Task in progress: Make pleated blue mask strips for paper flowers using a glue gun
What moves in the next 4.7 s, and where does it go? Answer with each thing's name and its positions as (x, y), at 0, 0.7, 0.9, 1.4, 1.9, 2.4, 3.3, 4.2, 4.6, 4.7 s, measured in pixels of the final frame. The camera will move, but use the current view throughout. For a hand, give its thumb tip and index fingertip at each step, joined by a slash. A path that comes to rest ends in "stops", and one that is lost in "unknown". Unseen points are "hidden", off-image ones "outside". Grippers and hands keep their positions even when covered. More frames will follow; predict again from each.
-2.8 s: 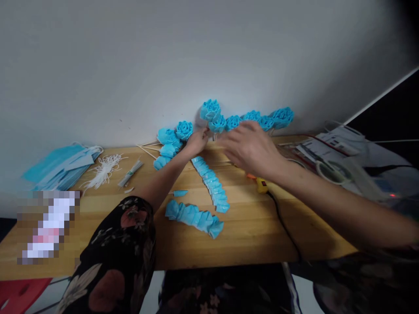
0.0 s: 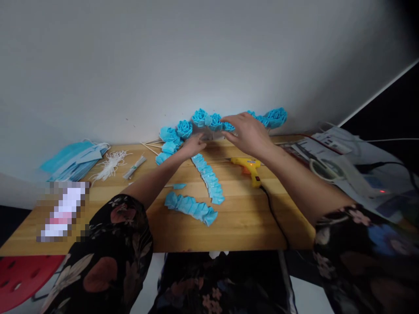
left hand: (205, 145)/(206, 134) (188, 133)/(188, 122) (185, 128)/(187, 121) (189, 133)/(190, 120) (187, 130)/(187, 116) (187, 134)/(186, 114) (203, 128)/(207, 127) (192, 160)/(200, 158) (199, 182)/(205, 184) (195, 183)/(200, 184)
right hand: (225, 131)/(219, 121) (203, 118)/(201, 112) (204, 121)/(204, 114) (203, 123)/(203, 115) (203, 126)/(201, 119) (218, 129)/(211, 119) (218, 136)/(209, 129) (293, 192)/(290, 197) (285, 191)/(284, 194) (284, 186)/(281, 190)

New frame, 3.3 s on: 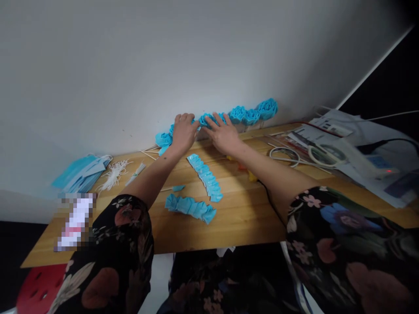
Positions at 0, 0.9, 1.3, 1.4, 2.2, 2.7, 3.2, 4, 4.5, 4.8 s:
large blue mask rose on a stick: (267, 108) (267, 108) (267, 108) (267, 108) (269, 109) (278, 106) (275, 107) stops
left hand: (196, 129)/(200, 127) (185, 161)/(193, 158) (194, 182)/(200, 183) (190, 183)/(196, 184) (178, 183)/(183, 181) stops
right hand: (211, 135)/(202, 129) (289, 182)/(287, 187) (281, 181)/(281, 184) (278, 177)/(277, 181) (266, 120)/(277, 107) (273, 112)/(272, 111) (270, 115)/(272, 115) (276, 134)/(278, 129) (248, 129)/(253, 122) (249, 124)/(253, 120)

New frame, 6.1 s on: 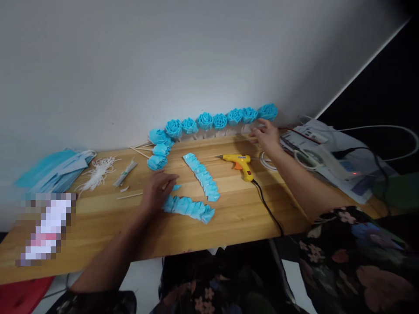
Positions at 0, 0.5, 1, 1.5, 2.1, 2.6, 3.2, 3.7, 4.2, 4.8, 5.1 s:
left hand: (174, 180)/(178, 179) (184, 168)/(185, 171) (195, 143)/(196, 142) (195, 142)/(198, 137) (192, 144)/(195, 137) (199, 148)/(202, 149) (232, 171)/(224, 180) (225, 175)/(219, 181) (221, 183)/(223, 180) (222, 180)/(215, 186) (214, 178)/(209, 185)
right hand: (251, 129)/(255, 120) (241, 135)/(238, 139) (214, 138)/(215, 140) (199, 139)/(198, 141) (197, 137)/(195, 140) (216, 138)/(210, 139) (228, 154)/(214, 160) (222, 161)/(207, 165) (226, 156)/(209, 165) (222, 163)/(206, 170) (217, 174)/(202, 173)

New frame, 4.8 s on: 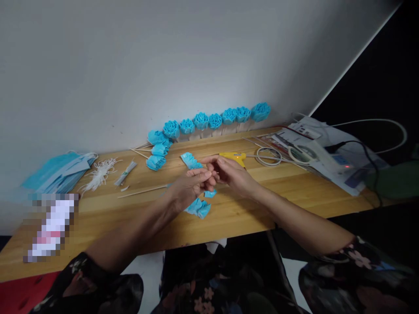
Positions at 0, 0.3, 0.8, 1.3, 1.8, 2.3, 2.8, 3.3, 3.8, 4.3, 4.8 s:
left hand: (215, 174)/(210, 181) (209, 173)/(205, 180) (204, 164)/(203, 169) (195, 156)/(198, 158) (208, 173)/(206, 171) (147, 254)/(140, 283) (148, 294)/(160, 269) (186, 186)/(191, 187) (170, 167)/(173, 169) (170, 166)/(172, 169) (168, 165)/(170, 167)
right hand: (215, 158)/(201, 166) (210, 168)/(197, 169) (208, 166)/(204, 162) (209, 165)/(214, 173) (202, 168)/(204, 181) (233, 145)/(225, 156) (228, 140)/(224, 152) (228, 143)/(235, 152) (219, 132)/(219, 137) stops

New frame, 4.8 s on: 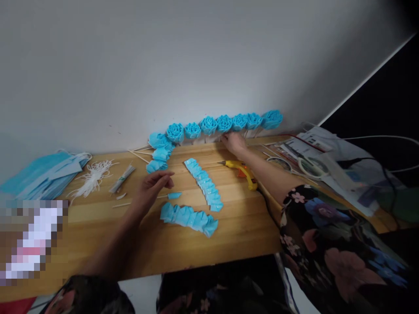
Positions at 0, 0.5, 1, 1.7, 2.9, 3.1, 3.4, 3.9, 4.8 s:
pleated blue mask strip: (206, 183) (206, 183) (206, 183) (206, 183) (206, 183) (208, 180) (212, 182) (213, 179) (212, 172)
left hand: (172, 175)/(173, 176) (175, 176)/(173, 181) (210, 185)/(204, 189) (198, 178)/(196, 181) (189, 157)/(189, 162) (195, 155)/(194, 161) (203, 153)/(201, 162) (207, 161)/(198, 165) (207, 160)/(198, 164)
right hand: (223, 137)/(224, 140) (251, 153)/(251, 162) (212, 193)/(209, 192) (219, 193)/(219, 200) (212, 163)/(206, 153) (206, 161)/(199, 148) (208, 163)/(202, 153) (211, 155)/(205, 153) (213, 153)/(210, 159)

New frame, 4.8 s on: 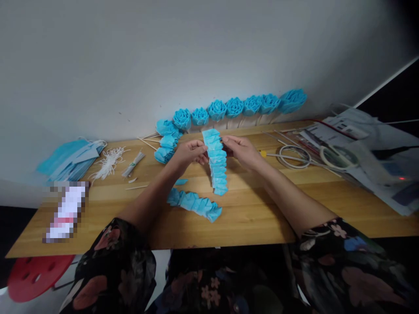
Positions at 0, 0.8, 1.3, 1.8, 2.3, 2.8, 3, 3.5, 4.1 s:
pleated blue mask strip: (217, 160) (215, 152) (213, 150) (211, 147) (212, 145) (212, 145) (210, 143) (211, 143) (209, 139)
left hand: (213, 147)/(204, 151) (212, 144)/(203, 150) (210, 140)/(205, 149) (210, 140)/(203, 147) (213, 151)/(208, 144) (212, 148)/(206, 143) (212, 150)/(207, 141) (215, 152)/(210, 138) (212, 148)/(208, 133)
right hand: (219, 139)/(216, 146) (219, 140)/(214, 142) (217, 145)/(212, 143) (215, 146)/(211, 145) (216, 144)/(212, 142) (215, 150)/(210, 144) (216, 145)/(211, 145) (213, 151)/(210, 145) (213, 153)/(209, 146)

